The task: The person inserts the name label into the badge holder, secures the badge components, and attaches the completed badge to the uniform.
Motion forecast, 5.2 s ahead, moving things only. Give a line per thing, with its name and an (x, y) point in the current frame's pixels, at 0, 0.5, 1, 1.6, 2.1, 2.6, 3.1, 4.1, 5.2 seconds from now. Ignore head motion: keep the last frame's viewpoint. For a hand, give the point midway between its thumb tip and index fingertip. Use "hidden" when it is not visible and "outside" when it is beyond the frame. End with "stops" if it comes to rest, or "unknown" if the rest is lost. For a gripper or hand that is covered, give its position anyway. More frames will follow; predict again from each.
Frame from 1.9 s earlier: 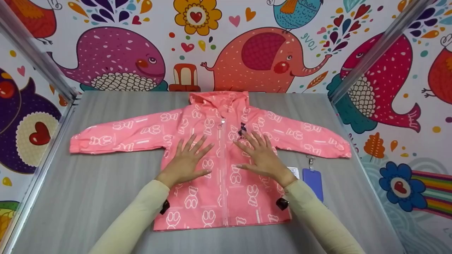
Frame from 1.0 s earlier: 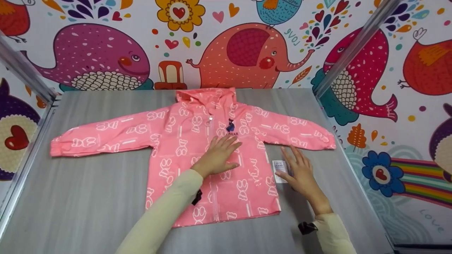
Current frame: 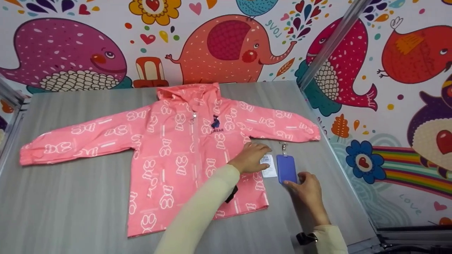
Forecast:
blue badge holder: (287, 169) (287, 169) (287, 168) (287, 169) (288, 166) (282, 161) (260, 158) (214, 159) (189, 172)
metal badge clip with clear strap: (284, 148) (285, 147) (285, 147) (283, 147) (281, 145) (277, 138) (254, 134) (212, 133) (205, 147)
left hand: (270, 161) (277, 161) (279, 163) (279, 161) (278, 154) (270, 153) (250, 149) (206, 147) (190, 154)
right hand: (293, 182) (293, 183) (293, 185) (295, 184) (300, 179) (293, 176) (270, 172) (228, 170) (204, 147)

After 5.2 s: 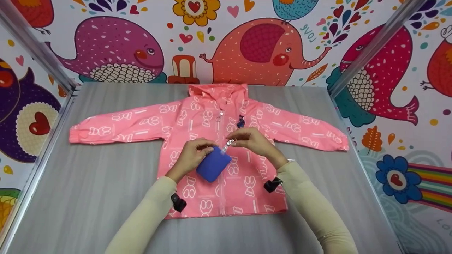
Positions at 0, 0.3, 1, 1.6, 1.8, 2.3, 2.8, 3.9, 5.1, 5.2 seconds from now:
blue badge holder: (213, 164) (211, 163) (214, 156) (215, 155) (216, 155) (217, 155) (217, 155) hidden (220, 149) (221, 151)
left hand: (215, 149) (216, 148) (218, 140) (226, 143) (226, 144) (227, 143) (226, 142) (226, 137) stops

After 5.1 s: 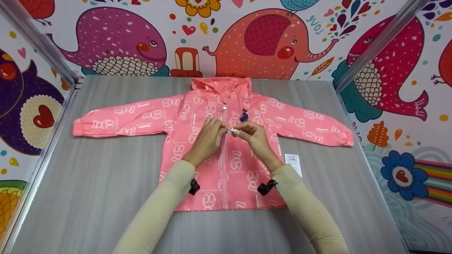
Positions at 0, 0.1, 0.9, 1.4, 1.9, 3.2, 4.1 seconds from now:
left hand: (227, 131) (226, 131) (224, 129) (220, 130) (219, 132) (219, 150) (216, 151)

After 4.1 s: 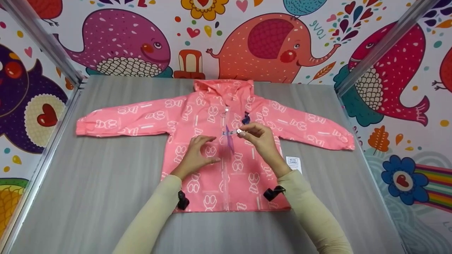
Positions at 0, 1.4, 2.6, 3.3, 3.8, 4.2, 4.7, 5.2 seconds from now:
blue badge holder: (230, 141) (221, 143) (220, 142) (221, 143) (220, 143) (220, 146) (224, 150) (224, 151)
metal badge clip with clear strap: (239, 131) (239, 132) (244, 134) (249, 136) (252, 135) (251, 135) stops
right hand: (240, 134) (240, 133) (245, 136) (248, 137) stops

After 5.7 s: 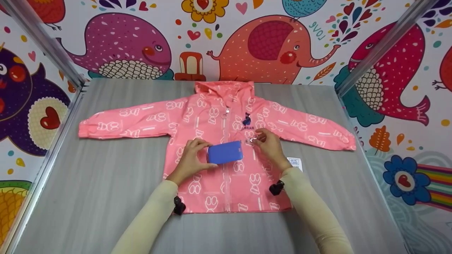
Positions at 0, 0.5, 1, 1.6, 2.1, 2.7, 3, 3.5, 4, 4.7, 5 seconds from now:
right hand: (253, 139) (257, 139) (253, 132) (237, 153) (237, 158) stops

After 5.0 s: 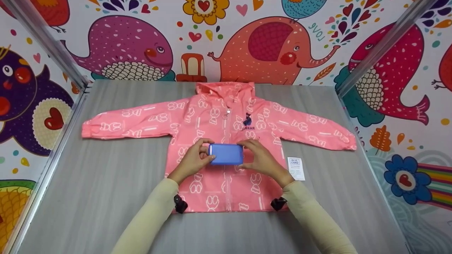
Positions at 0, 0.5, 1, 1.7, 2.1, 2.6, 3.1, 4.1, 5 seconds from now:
right hand: (237, 158) (239, 157) (240, 156) (241, 159) (242, 159) (243, 159) (244, 159) (246, 159) (249, 159)

